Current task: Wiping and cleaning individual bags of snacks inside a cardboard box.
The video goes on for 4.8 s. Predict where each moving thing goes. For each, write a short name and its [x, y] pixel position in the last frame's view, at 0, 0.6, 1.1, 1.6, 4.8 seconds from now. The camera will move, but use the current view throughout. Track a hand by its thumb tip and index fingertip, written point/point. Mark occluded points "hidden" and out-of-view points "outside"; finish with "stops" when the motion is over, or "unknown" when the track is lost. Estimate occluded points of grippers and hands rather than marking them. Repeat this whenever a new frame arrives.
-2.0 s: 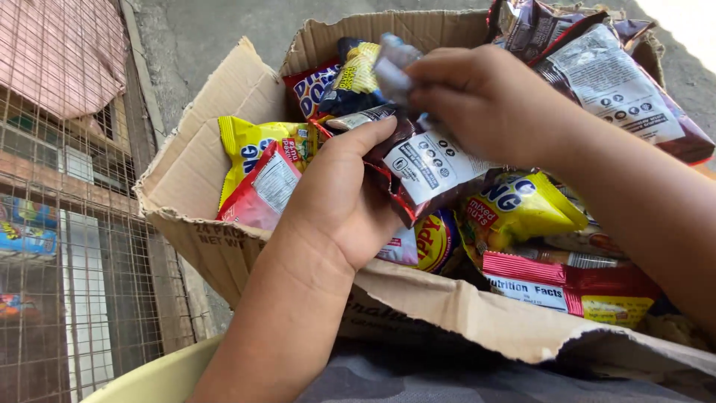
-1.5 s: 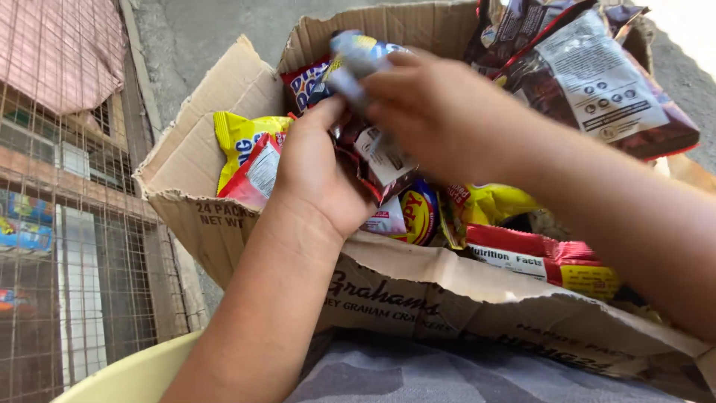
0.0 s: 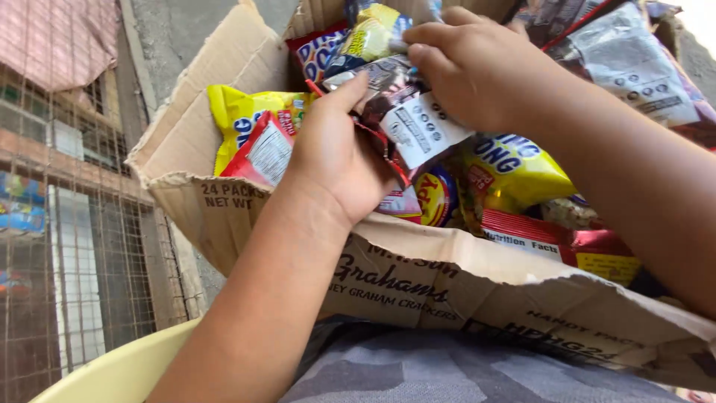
blue and white cloth: [416, 28] [375, 25] [352, 43] [347, 25] [429, 38]
dark brown Criss Cross snack bag: [412, 115] [375, 126] [360, 124] [377, 127] [404, 89]
left hand: [360, 72]/[398, 64] [328, 71]/[358, 61] [343, 71]/[380, 63] [358, 80]/[397, 70] [364, 59]/[395, 44]
right hand: [415, 79]/[399, 61] [374, 95]/[358, 61] [367, 91]/[351, 51] [354, 109]/[344, 61] [372, 93]/[366, 67]

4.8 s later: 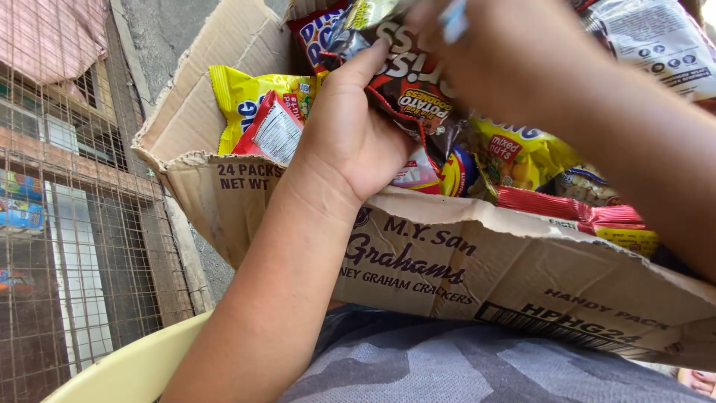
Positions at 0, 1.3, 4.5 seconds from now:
blue and white cloth: [452, 19] [432, 7] hidden
dark brown Criss Cross snack bag: [420, 76] [416, 73] [442, 61]
left hand: [379, 45]/[411, 30] [379, 41]/[413, 26] [373, 16]/[440, 7]
right hand: [391, 78]/[384, 51] [422, 26]/[417, 23] unknown

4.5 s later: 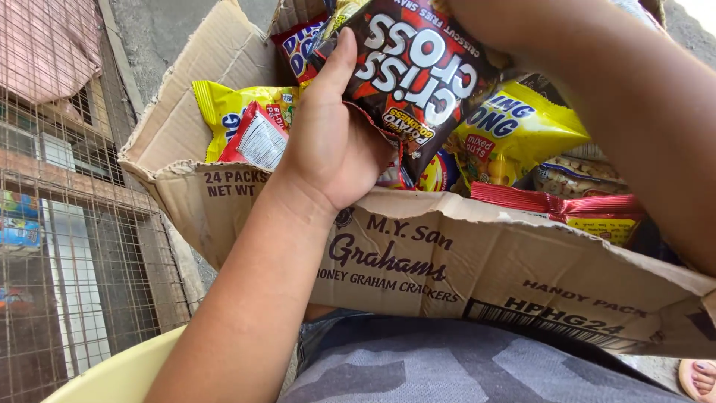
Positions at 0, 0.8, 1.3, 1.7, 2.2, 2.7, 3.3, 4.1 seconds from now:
blue and white cloth: hidden [296, 58] [311, 52] [308, 63] [323, 58] [347, 20] outside [314, 44]
dark brown Criss Cross snack bag: [416, 69] [398, 59] [397, 53] [399, 52] [404, 56] [385, 87] [391, 74] [397, 53]
left hand: [346, 29]/[411, 18] [313, 55]/[369, 42] [324, 52]/[369, 42] [329, 56]/[376, 45] [338, 58]/[379, 44] [346, 57]/[390, 47] [328, 40]/[389, 23] [317, 50]/[366, 33]

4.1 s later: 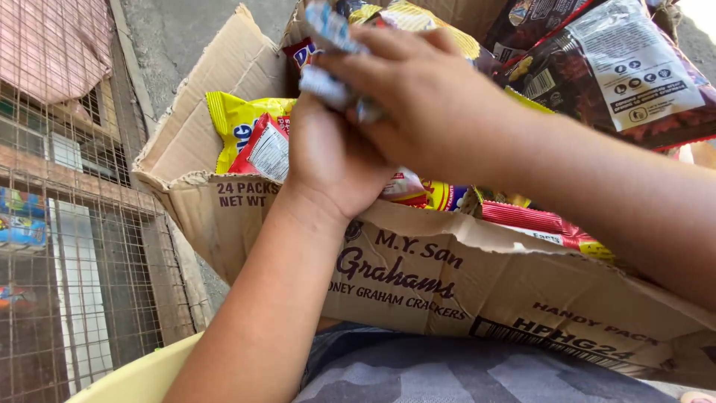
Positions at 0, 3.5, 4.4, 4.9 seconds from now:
blue and white cloth: [329, 56] hidden [333, 42] [314, 91]
dark brown Criss Cross snack bag: [408, 62] [466, 82] stops
red and orange snack bag: hidden [320, 55] [397, 126] [368, 121]
left hand: [331, 60]/[380, 43] outside [324, 8]/[379, 13] [310, 15]/[361, 29]
right hand: [369, 115]/[334, 55] [459, 1]/[473, 22] [377, 68]/[346, 26] [361, 195]/[290, 38]

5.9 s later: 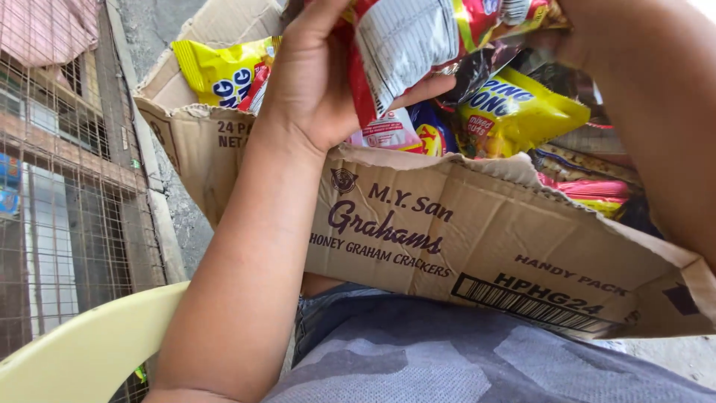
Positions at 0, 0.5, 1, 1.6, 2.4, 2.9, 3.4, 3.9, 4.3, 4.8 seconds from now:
blue and white cloth: [459, 17] [399, 16] [376, 22] [386, 27] outside outside outside [417, 1] outside outside
red and orange snack bag: [436, 39] [388, 66] [384, 69] [393, 70] [426, 85] [428, 81] [413, 80] stops
left hand: outside outside outside [343, 6]/outside outside/[449, 1] [393, 11]/[427, 12] [377, 12]/[416, 9] [368, 16]/[406, 12] [368, 16]/[411, 9] [370, 15]/[411, 8]
right hand: [416, 55]/[437, 38] [395, 44]/[439, 71] [403, 41]/[396, 22] [416, 32]/[410, 31] [456, 11]/outside outside [436, 7]/outside [415, 36]/outside [446, 5]/outside [434, 13]/outside

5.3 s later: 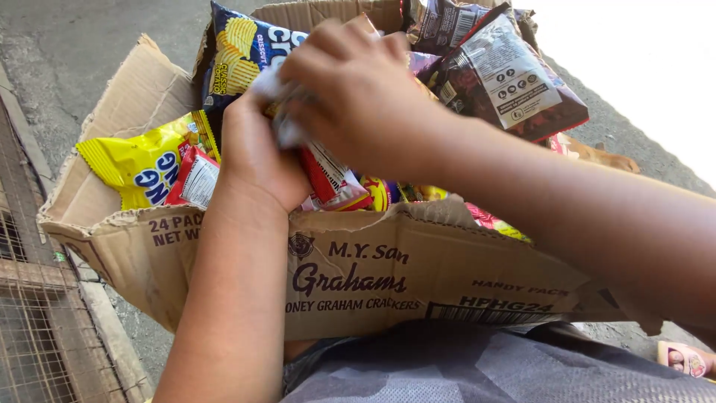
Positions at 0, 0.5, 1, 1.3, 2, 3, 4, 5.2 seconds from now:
blue and white cloth: [280, 103] [280, 111] [285, 109] [330, 53] [291, 97] [309, 86] [377, 43] [316, 102]
red and orange snack bag: [336, 143] [338, 141] [345, 142] [333, 127] [334, 146] [335, 143] [347, 120] [333, 141]
left hand: [274, 79]/[309, 68] [273, 79]/[307, 67] [278, 79]/[309, 68] [282, 74]/[321, 65] [282, 79]/[316, 70] [281, 72]/[318, 63] [285, 60]/[337, 64] [287, 72]/[315, 67]
right hand: [308, 108]/[295, 73] [300, 110]/[285, 83] [303, 121]/[285, 86] [340, 70]/[339, 35] [312, 112]/[300, 67] [306, 129]/[296, 63] [365, 54]/[358, 25] [334, 121]/[301, 81]

